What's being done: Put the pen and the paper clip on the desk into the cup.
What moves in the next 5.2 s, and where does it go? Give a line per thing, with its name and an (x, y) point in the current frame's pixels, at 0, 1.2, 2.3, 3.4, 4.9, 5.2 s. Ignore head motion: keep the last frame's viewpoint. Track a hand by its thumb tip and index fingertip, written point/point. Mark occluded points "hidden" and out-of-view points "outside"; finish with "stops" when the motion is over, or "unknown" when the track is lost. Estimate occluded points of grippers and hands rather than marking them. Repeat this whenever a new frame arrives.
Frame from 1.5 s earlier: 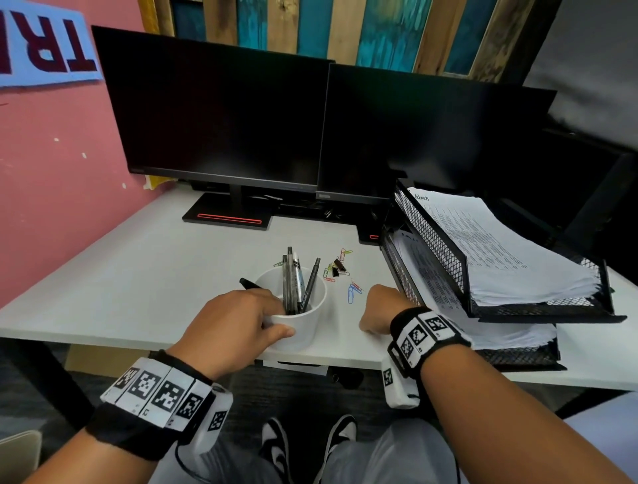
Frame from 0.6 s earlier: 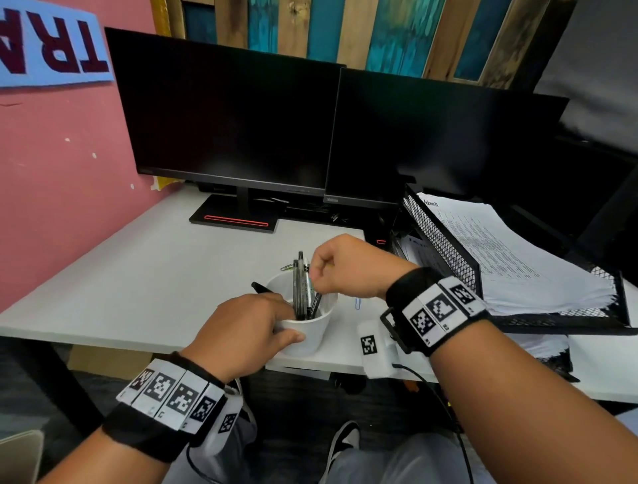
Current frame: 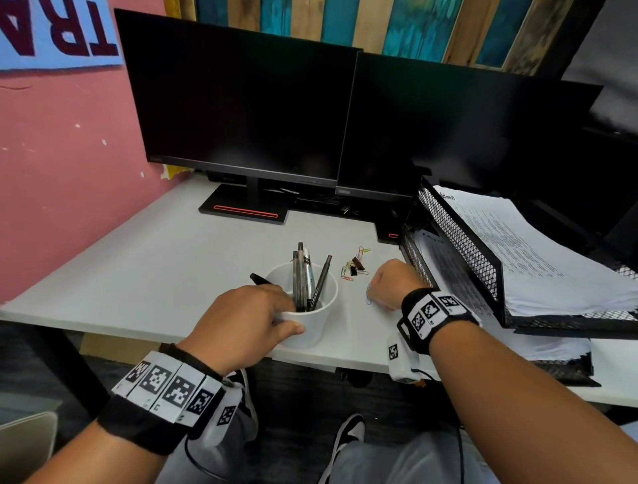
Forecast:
white plastic cup with pens: (303, 307) (297, 308) (309, 313) (296, 308) (276, 324) (284, 326)
blue paper clip: (369, 300) (374, 288) (305, 305) hidden hidden hidden
left hand: (304, 324)/(296, 321) (297, 324)/(280, 327) (311, 328)/(289, 331) (297, 322)/(284, 323) (274, 349)/(259, 349) (282, 350)/(263, 351)
right hand: (374, 292)/(376, 294) (376, 283)/(383, 282) (325, 271)/(300, 260) (374, 272)/(375, 260) (352, 269)/(358, 272) (299, 267)/(285, 270)

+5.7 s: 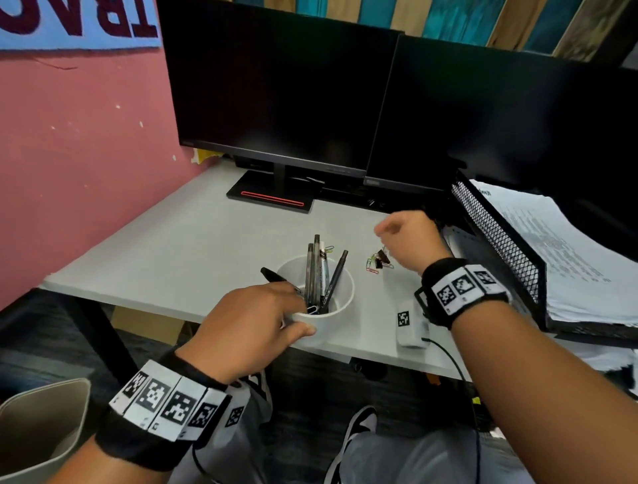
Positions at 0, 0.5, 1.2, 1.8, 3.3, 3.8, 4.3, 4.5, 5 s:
white plastic cup with pens: (318, 301) (306, 271) (327, 279) (314, 272) (310, 278) (310, 281) (303, 283) (301, 283) (292, 290)
left hand: (317, 327)/(297, 328) (306, 295)/(287, 297) (328, 301)/(306, 301) (317, 291)/(298, 291) (312, 296)/(292, 297) (312, 299)/(286, 302) (305, 301)/(278, 303) (303, 303)/(279, 305) (296, 310)/(270, 313)
right hand: (388, 232)/(375, 233) (379, 261)/(378, 266) (341, 248)/(321, 243) (387, 261)/(383, 255) (390, 274)/(389, 265) (384, 285)/(388, 283) (378, 261)/(381, 264) (365, 274)/(381, 269) (345, 251)/(348, 248)

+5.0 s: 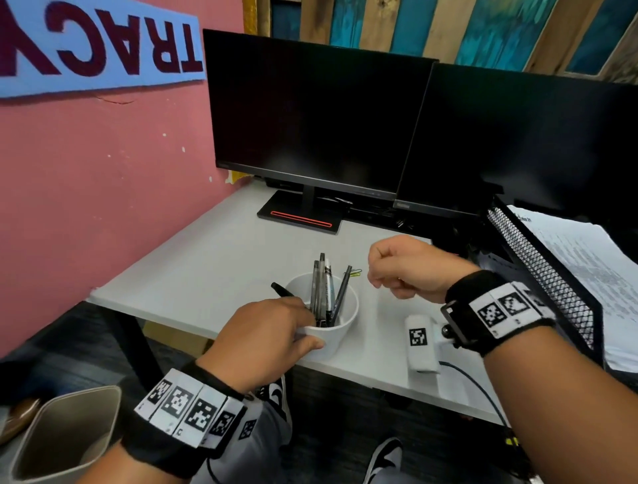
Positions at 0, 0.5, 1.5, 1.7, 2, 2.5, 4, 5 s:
white plastic cup with pens: (322, 318) (313, 309) (302, 310) (304, 313) (322, 311) (344, 314) (338, 328) (331, 333)
green and yellow paper clips: (355, 272) (355, 272) (356, 264) (356, 231) (327, 278) hidden hidden hidden
left hand: (326, 339)/(299, 341) (316, 333)/(297, 333) (306, 333)/(287, 334) (309, 335)/(287, 336) (326, 334)/(306, 334) (346, 337)/(322, 340) (339, 353)/(319, 351) (336, 355)/(311, 356)
right hand: (376, 279)/(380, 277) (357, 236)/(354, 237) (358, 274)/(354, 267) (356, 240)/(354, 231) (336, 257)/(333, 254) (414, 279)/(396, 271) (404, 274)/(405, 278) (395, 300)/(405, 302)

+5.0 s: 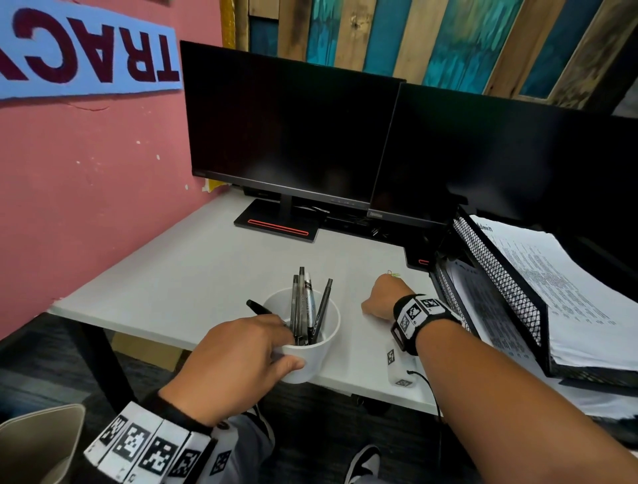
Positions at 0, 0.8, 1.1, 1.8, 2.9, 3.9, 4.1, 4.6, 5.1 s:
white plastic cup with pens: (302, 337) (325, 338) (314, 326) (296, 317) (329, 335) (312, 336) (311, 334) (310, 333) (328, 335)
yellow paper clip: (396, 274) (396, 274) (396, 274) (396, 274) (396, 274) hidden hidden hidden (349, 276)
left hand: (306, 359)/(283, 361) (329, 359)/(307, 356) (317, 349)/(299, 349) (298, 339)/(281, 342) (329, 356)/(307, 356) (315, 356)/(289, 357) (312, 355)/(289, 357) (313, 353)/(291, 353) (329, 357)/(303, 358)
right hand: (369, 306)/(377, 307) (324, 282)/(320, 293) (377, 222)/(373, 226) (391, 283)/(390, 286) (359, 260)/(354, 256) (399, 294)/(393, 291) (395, 289)/(387, 287) (373, 322)/(383, 318) (341, 292)/(331, 289)

